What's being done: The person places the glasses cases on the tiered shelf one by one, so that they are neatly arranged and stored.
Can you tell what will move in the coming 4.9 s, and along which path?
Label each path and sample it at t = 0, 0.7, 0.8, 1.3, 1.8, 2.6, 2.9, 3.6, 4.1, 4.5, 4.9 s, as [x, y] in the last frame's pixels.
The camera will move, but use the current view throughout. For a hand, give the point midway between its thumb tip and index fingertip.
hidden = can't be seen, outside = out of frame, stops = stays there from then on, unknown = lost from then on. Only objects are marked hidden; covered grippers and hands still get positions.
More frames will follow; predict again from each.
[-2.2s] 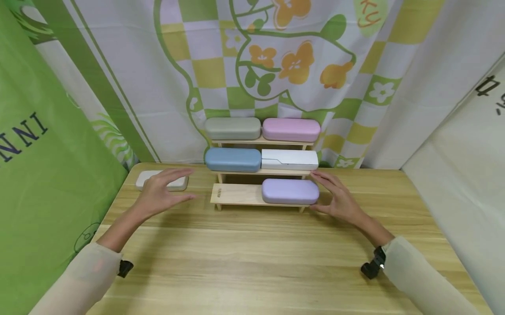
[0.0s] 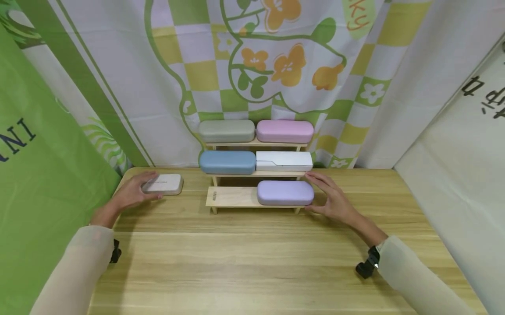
white glasses case with printed text: [159, 184] [161, 189] [161, 190] [162, 195] [162, 200] [168, 200] [172, 199] [189, 198] [204, 195] [216, 192] [226, 193]
left hand: [165, 184] [165, 189] [165, 190] [165, 195] [166, 200] [169, 199] [174, 198] [189, 197] [205, 195] [215, 193] [224, 194]

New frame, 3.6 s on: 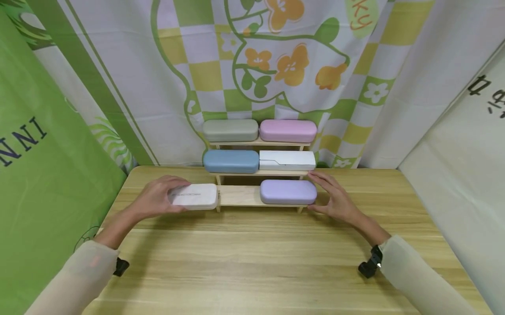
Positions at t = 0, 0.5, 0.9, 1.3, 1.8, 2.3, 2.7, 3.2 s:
white glasses case with printed text: [193, 196] [208, 193] [220, 191] [229, 192] [235, 193] stops
left hand: [193, 196] [208, 194] [218, 191] [227, 192] [234, 193] stops

